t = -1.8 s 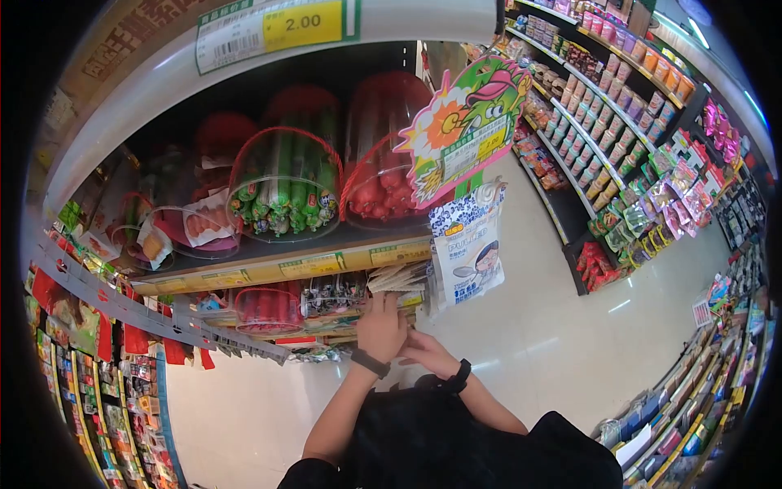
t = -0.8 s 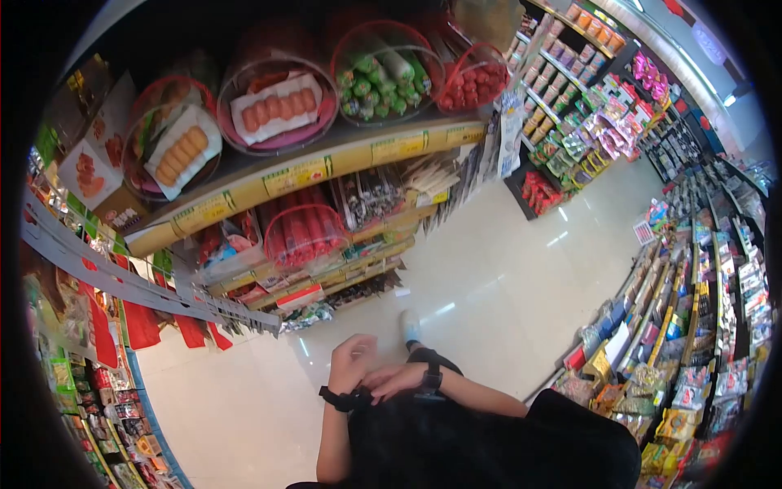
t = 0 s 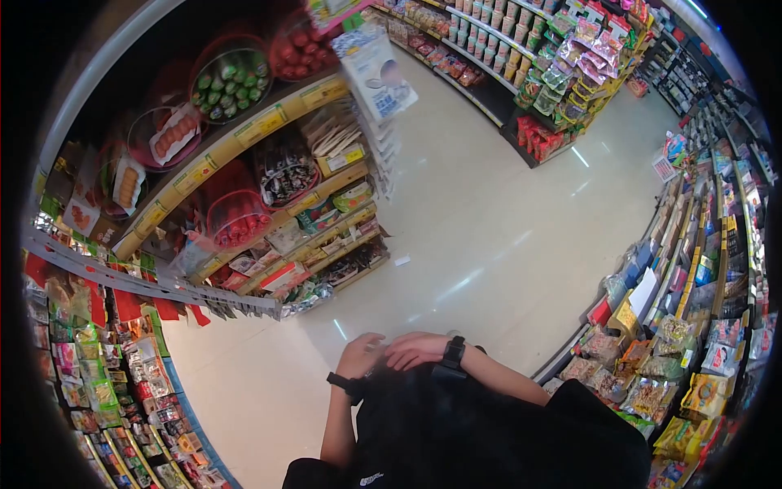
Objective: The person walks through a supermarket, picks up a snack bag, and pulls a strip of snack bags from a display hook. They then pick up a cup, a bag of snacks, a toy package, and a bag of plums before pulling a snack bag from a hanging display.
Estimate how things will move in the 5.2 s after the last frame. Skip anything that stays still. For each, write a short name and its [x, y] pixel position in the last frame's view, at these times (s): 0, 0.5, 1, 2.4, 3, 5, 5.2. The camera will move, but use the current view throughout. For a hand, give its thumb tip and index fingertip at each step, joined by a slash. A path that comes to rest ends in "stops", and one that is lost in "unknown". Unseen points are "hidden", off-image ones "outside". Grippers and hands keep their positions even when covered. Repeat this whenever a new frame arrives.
left hand: [383, 347]/[381, 338] [471, 343]/[467, 338] [514, 305]/[508, 303] [535, 67]/[534, 68] [521, 29]/[520, 26] [480, 61]/[483, 66] unknown
right hand: [394, 347]/[386, 355] [475, 340]/[463, 348] [516, 302]/[502, 309] [549, 83]/[544, 86] [533, 47]/[529, 49] [490, 64]/[484, 68] unknown

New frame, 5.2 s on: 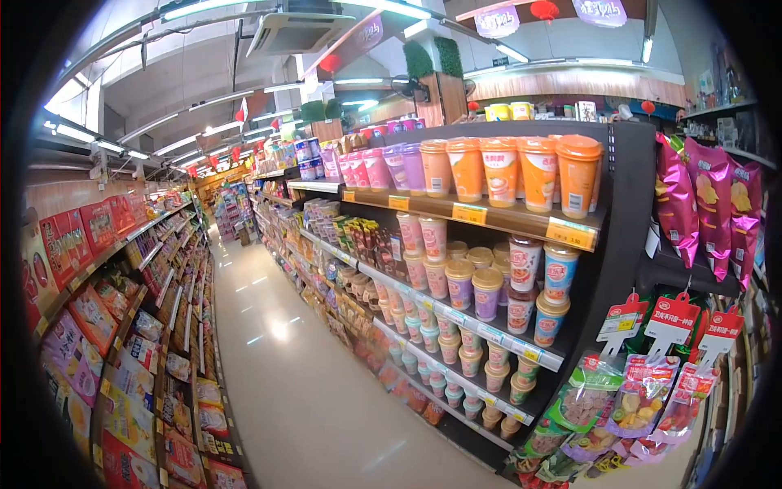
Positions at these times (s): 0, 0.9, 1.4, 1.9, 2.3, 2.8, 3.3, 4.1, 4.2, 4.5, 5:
strip of pink strawberry snack bags: [687, 403] [687, 403] [687, 403] [687, 403] [687, 403] [695, 403] [690, 414] [677, 409] [667, 412] [669, 412] hidden

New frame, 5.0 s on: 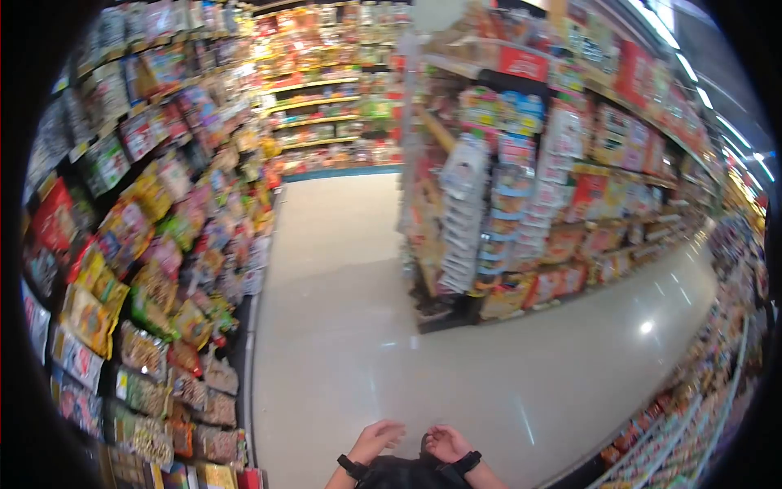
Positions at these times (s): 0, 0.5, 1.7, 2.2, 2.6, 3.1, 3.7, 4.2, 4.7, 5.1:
left hand: [399, 431]/[403, 428] [359, 321]/[365, 322] [287, 193]/[289, 195] [277, 179]/[278, 181] [276, 171]/[275, 173] [226, 167]/[218, 165] [212, 179]/[211, 180] [215, 191]/[213, 193] [218, 181]/[215, 183] [221, 193]/[218, 196]
right hand: [440, 427]/[434, 431] [392, 319]/[390, 321] [316, 190]/[313, 194] [311, 167]/[309, 169] [298, 157]/[297, 160] [262, 159]/[260, 162] [218, 170]/[215, 171] [224, 175]/[224, 177] stops

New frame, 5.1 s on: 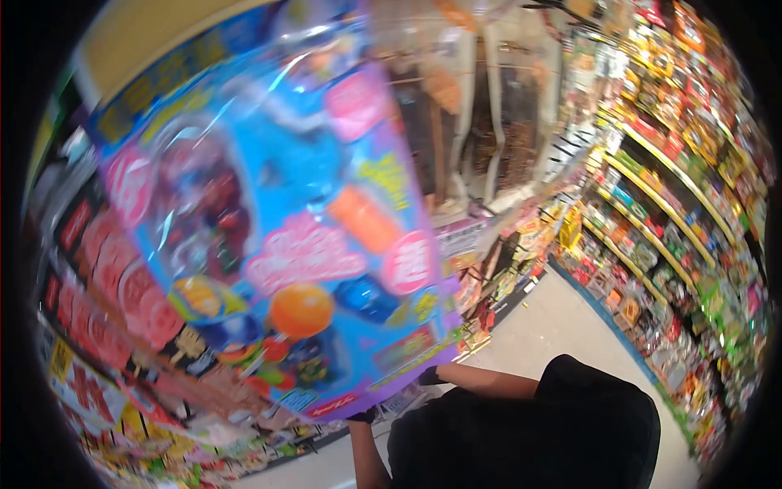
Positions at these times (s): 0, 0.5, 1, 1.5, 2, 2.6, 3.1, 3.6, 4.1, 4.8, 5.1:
left hand: [373, 390]/[367, 384] [374, 383]/[364, 373] [425, 397]/[424, 393] [620, 346]/[618, 342] [634, 353]/[630, 353] [627, 247]/[624, 244] [612, 182]/[607, 172] [589, 188]/[581, 184] [590, 194]/[585, 196] [595, 189]/[590, 179] [594, 188]/[588, 180]
right hand: [411, 368]/[395, 362] [415, 379]/[391, 361] [484, 382]/[473, 374] [591, 388]/[574, 377] [624, 367]/[610, 371] [606, 293]/[599, 299] [610, 227]/[602, 234] [610, 184]/[599, 186] [600, 181]/[597, 181] [615, 183]/[607, 181] [606, 175]/[599, 170]

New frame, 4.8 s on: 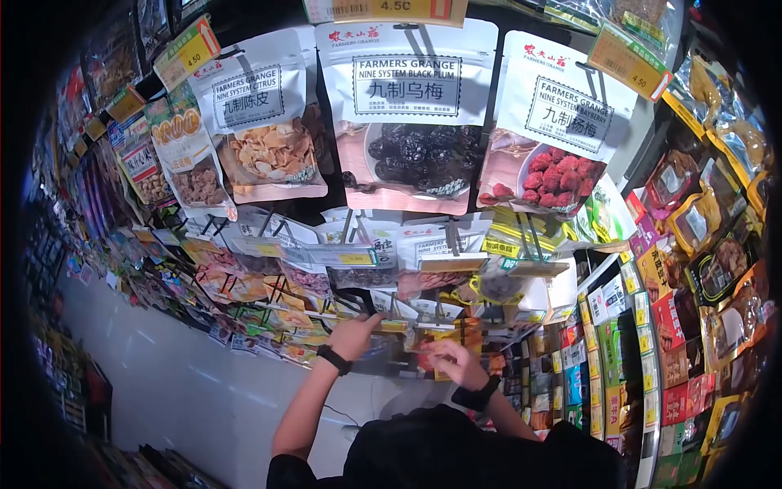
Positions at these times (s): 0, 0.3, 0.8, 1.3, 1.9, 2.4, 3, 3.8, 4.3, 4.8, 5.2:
left hand: [367, 332]/[381, 315] [373, 331]/[380, 314] [367, 329]/[376, 316] [368, 341]/[376, 324] [302, 431]/[301, 421] outside outside outside unknown
right hand: [434, 360]/[430, 347] [408, 334]/[410, 319] [410, 325]/[412, 324] [408, 333]/[407, 328] [323, 388]/[321, 378] [253, 468]/[250, 461] [191, 465]/[194, 463] unknown

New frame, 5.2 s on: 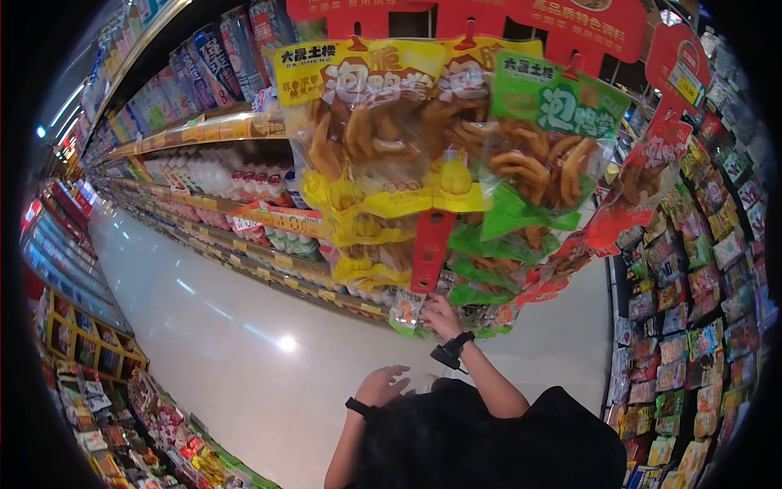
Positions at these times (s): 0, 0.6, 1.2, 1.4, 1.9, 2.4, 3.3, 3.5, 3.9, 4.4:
red hanging display strip: [430, 251] [430, 265] [418, 292] [408, 295] [430, 289] [439, 274] [442, 249] [442, 248] [443, 241] [433, 254]
left hand: [407, 381]/[407, 369] [347, 365]/[353, 356] [361, 350]/[370, 341] [379, 340]/[387, 329] [358, 305]/[346, 280] [342, 241]/[343, 232] [314, 231]/[302, 198] [314, 183]/[311, 164] [273, 120]/[285, 132] [276, 118]/[282, 135]
right hand: [423, 310]/[431, 293] [419, 301]/[419, 305] [403, 345]/[405, 350] [392, 355]/[393, 356] [423, 349]/[430, 355] [437, 324]/[444, 329] [403, 257]/[403, 260] [401, 253]/[400, 255] [410, 257]/[410, 252] [430, 229]/[456, 197]

